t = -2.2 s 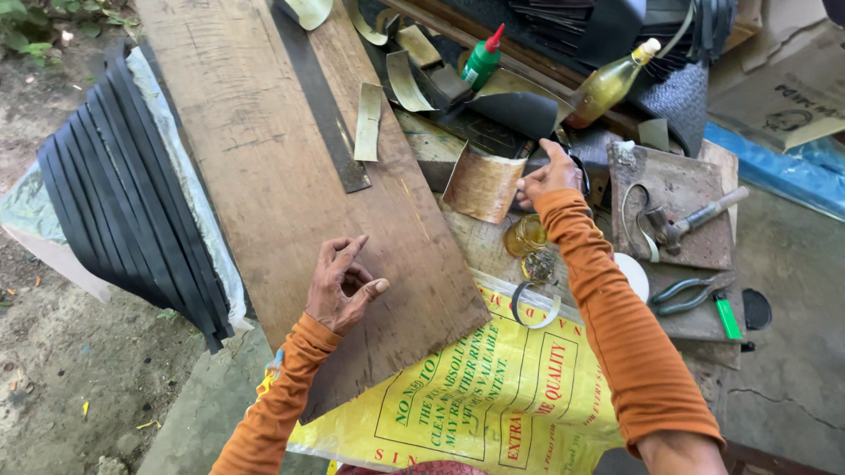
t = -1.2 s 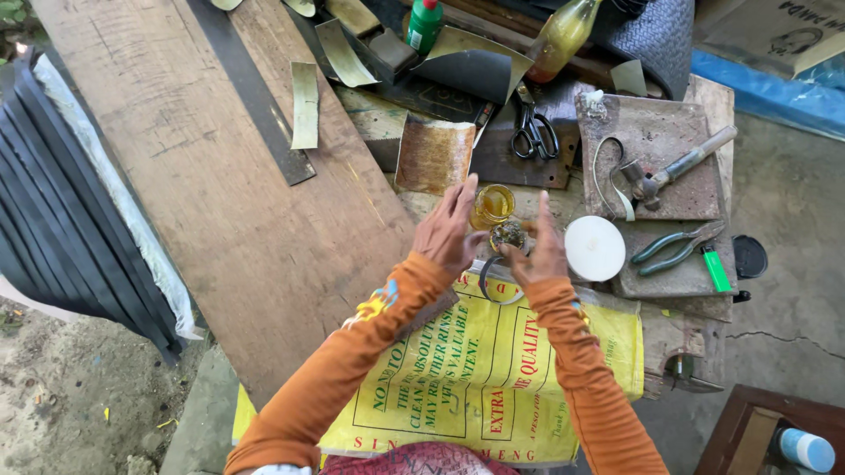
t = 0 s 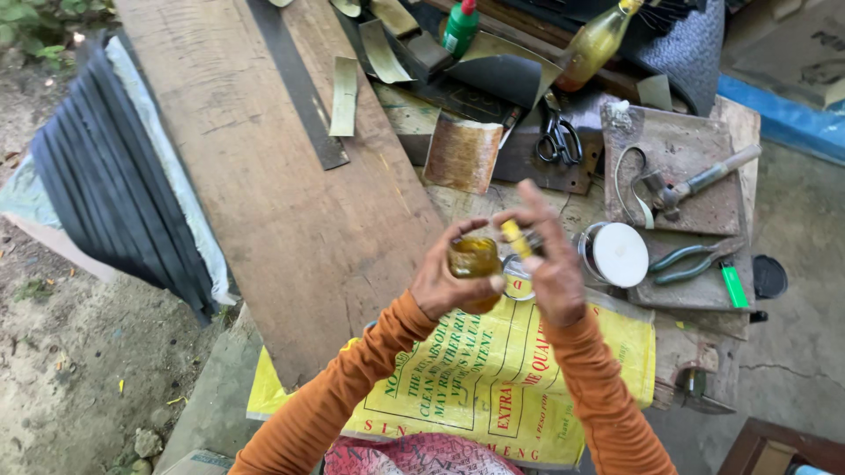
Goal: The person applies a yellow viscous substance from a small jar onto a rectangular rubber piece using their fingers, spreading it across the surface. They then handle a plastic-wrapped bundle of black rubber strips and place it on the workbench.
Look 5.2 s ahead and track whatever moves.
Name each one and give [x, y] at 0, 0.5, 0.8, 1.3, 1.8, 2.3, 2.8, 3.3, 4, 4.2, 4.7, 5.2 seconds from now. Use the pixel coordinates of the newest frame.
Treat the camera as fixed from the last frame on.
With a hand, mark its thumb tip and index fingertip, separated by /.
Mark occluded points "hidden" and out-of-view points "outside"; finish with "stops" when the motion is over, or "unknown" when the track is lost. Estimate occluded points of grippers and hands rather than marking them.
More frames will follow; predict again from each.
small glass jar of yellow glue: [475, 269] [452, 280] [443, 305] [453, 333] [451, 308] [454, 279] [443, 275] [446, 279] [438, 283] [434, 279] [450, 314] [455, 282]
crusty yellow jar lid: [520, 243] [518, 262] [452, 287] [475, 318] [476, 289] [472, 269] [455, 260] [466, 258] [447, 273] [443, 268] [469, 306] [475, 276]
left hand: [495, 287]/[481, 224] [475, 312]/[466, 273] [467, 319]/[447, 254] [480, 365]/[487, 293] [475, 345]/[480, 279] [477, 294]/[448, 242] [465, 289]/[445, 239] [466, 313]/[431, 240] [448, 301]/[430, 259] [456, 295]/[439, 257] [471, 342]/[472, 276] [459, 303]/[454, 252]
right hand: [525, 264]/[514, 202] [509, 268]/[524, 215] [443, 296]/[443, 239] [463, 325]/[469, 256] [462, 291]/[443, 218] [457, 299]/[484, 211] [459, 286]/[457, 232] [463, 293]/[464, 235] [456, 297]/[462, 278] [451, 308]/[457, 284] [489, 355]/[482, 317] [495, 293]/[495, 247]

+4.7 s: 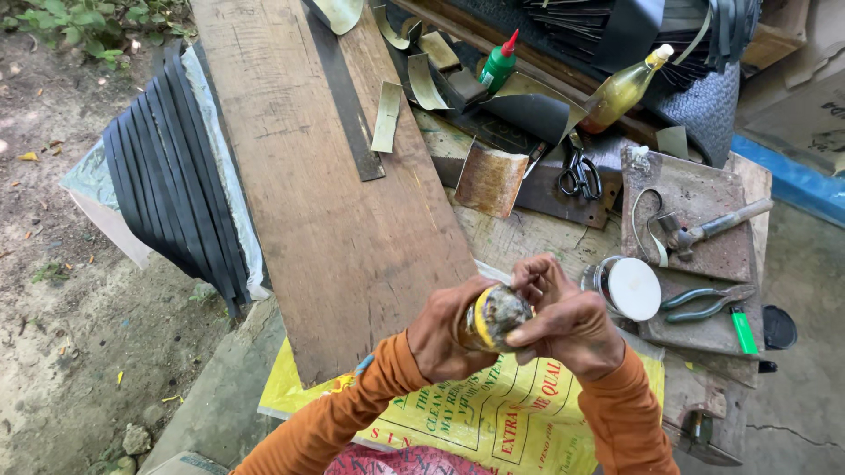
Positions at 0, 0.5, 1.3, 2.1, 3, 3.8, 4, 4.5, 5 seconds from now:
small glass jar of yellow glue: [477, 326] [486, 297] [490, 315] [493, 296] [507, 265] [476, 266] [476, 306] [432, 321] [405, 326]
crusty yellow jar lid: [500, 318] [508, 292] [517, 311] [518, 287] [532, 249] [485, 250] [494, 297] [442, 311] [409, 314]
left hand: [500, 352]/[507, 288] [490, 314]/[492, 265] [508, 340]/[513, 276] [499, 310]/[496, 260] [510, 281]/[496, 222] [512, 283]/[481, 238] [515, 329]/[512, 267] [476, 330]/[456, 256] [466, 331]/[447, 271]
right hand: [518, 365]/[516, 327] [524, 309]/[530, 265] [539, 333]/[544, 318] [516, 312]/[529, 297] [518, 282]/[542, 229] [498, 314]/[508, 282] [513, 336]/[507, 299] [495, 313]/[497, 283] [462, 384]/[444, 357]

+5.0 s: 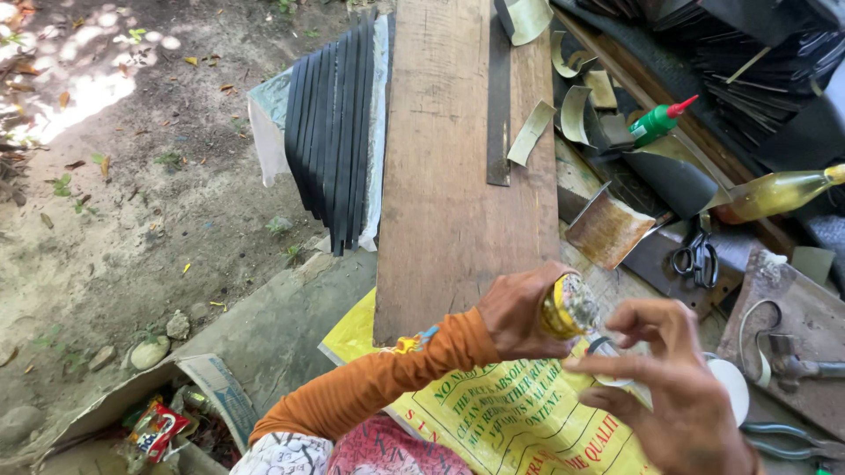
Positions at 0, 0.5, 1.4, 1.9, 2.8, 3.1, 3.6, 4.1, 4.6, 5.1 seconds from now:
small glass jar of yellow glue: [553, 313] [562, 332] [647, 363] [656, 311] [639, 317] stops
crusty yellow jar lid: [574, 302] [588, 325] [695, 357] [681, 305] [662, 317] stops
bundle of black rubber strips in clear plastic: [330, 135] [330, 135] [330, 135] [330, 135] [330, 135] [307, 138] [290, 138] [304, 127] [367, 145] [421, 189]
left hand: [572, 347]/[574, 286] [579, 359]/[587, 296] [643, 300]/[657, 287] [574, 303]/[584, 285] [270, 211]/[325, 219] [255, 212]/[278, 206] [235, 215]/[239, 212] [279, 220]/[280, 219] [405, 270]/[416, 262] [510, 406]/[509, 396]
right hand: [564, 391]/[566, 358] [586, 369]/[604, 330] [725, 378]/[731, 345] [664, 300]/[726, 288] [645, 305]/[684, 295] [423, 265]/[440, 227] [358, 209]/[375, 165] [413, 175]/[434, 134] [508, 208]/[525, 174] [578, 257]/[586, 228]

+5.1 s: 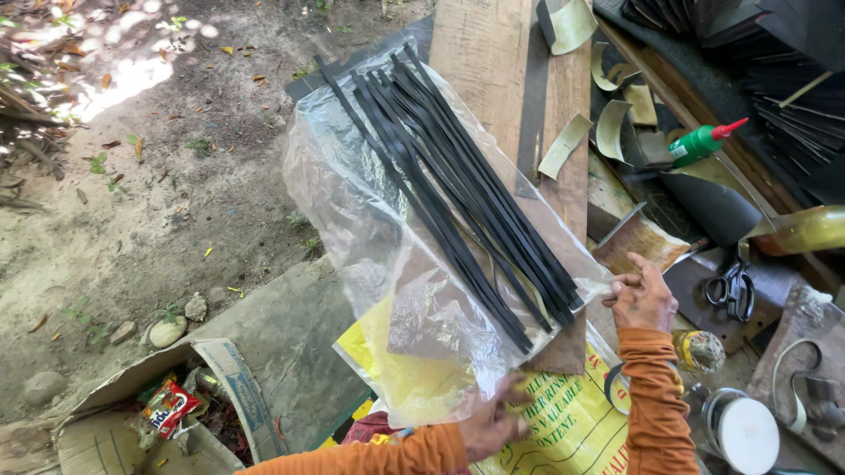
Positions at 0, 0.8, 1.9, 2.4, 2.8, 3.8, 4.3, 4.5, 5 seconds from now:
bundle of black rubber strips in clear plastic: [456, 198] [458, 200] [466, 192] [476, 195] [471, 195] [460, 186] [460, 187] [460, 187] [405, 131]
left hand: [530, 432]/[529, 419] [382, 210]/[379, 188] [311, 210]/[284, 175] [480, 99]/[463, 45] [420, 58]/[416, 44] [367, 104]/[326, 102] [385, 107]/[345, 91] [380, 107]/[338, 85] [361, 23]/[326, 8]
right hand: [616, 284]/[628, 254] [519, 345]/[542, 305] [460, 352]/[474, 328] [541, 293]/[626, 263] [615, 287]/[677, 265] [585, 278]/[637, 253] [582, 283]/[609, 255] [568, 279]/[599, 246] [474, 263]/[513, 224]

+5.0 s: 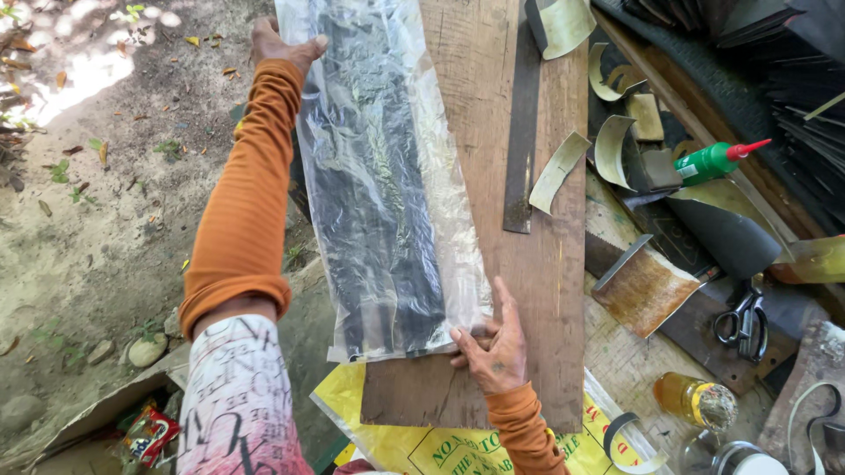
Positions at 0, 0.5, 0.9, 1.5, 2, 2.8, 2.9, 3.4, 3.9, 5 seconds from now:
bundle of black rubber strips in clear plastic: [376, 172] [355, 168] [350, 172] [393, 218] [440, 240] [422, 214] [408, 204] [362, 184] [388, 229] [389, 226]
left hand: [320, 40]/[278, 22] [298, 133]/[258, 102] [287, 114]/[267, 85] [344, 201]/[332, 165] [378, 81]/[362, 22] [329, 50]/[314, 38] [315, 44]/[300, 41] [178, 150]/[175, 166] [250, 344]/[250, 316] [284, 376]/[291, 329]
right hand: [458, 330]/[504, 279] [422, 307]/[467, 254] [405, 299]/[444, 244] [514, 365]/[540, 307] [559, 371]/[609, 336] [560, 313]/[622, 272] [562, 284]/[621, 238] [531, 120]/[539, 66] [517, 140]/[547, 100] [439, 277]/[469, 229]

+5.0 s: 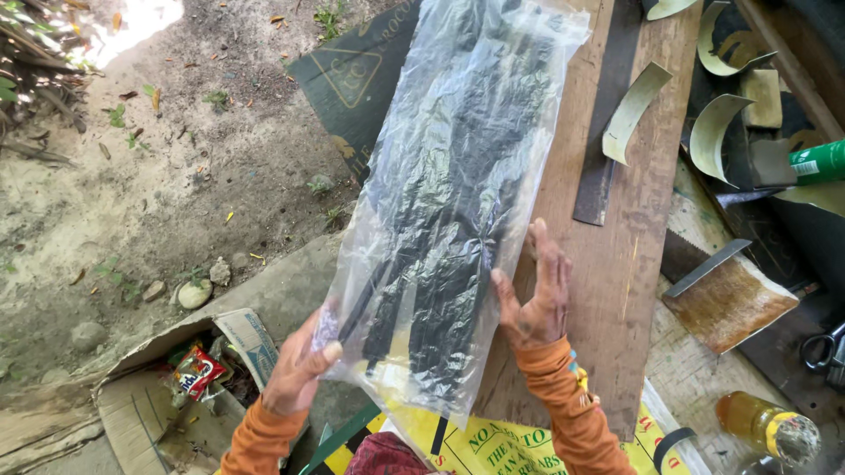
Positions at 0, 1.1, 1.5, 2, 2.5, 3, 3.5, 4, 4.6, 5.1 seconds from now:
bundle of black rubber strips in clear plastic: [446, 205] [461, 265] [462, 288] [475, 290] [460, 280] [440, 282] [444, 294] [456, 272] [451, 256] [448, 230]
left hand: [328, 353]/[334, 301] [391, 390]/[405, 393] [451, 439]/[464, 421] [450, 422]/[454, 420] [442, 409]/[448, 380] [433, 444]/[453, 395] [441, 448]/[451, 400] [407, 420]/[467, 367] [433, 410]/[438, 389] [442, 372]/[436, 339]
right hand: [498, 267]/[541, 220] [500, 436]/[551, 383] [572, 474]/[616, 417] outside [560, 452]/[616, 420] [532, 456]/[587, 419] outside/[553, 421] [610, 395]/[572, 348] [525, 402]/[474, 375] [498, 411]/[475, 374]

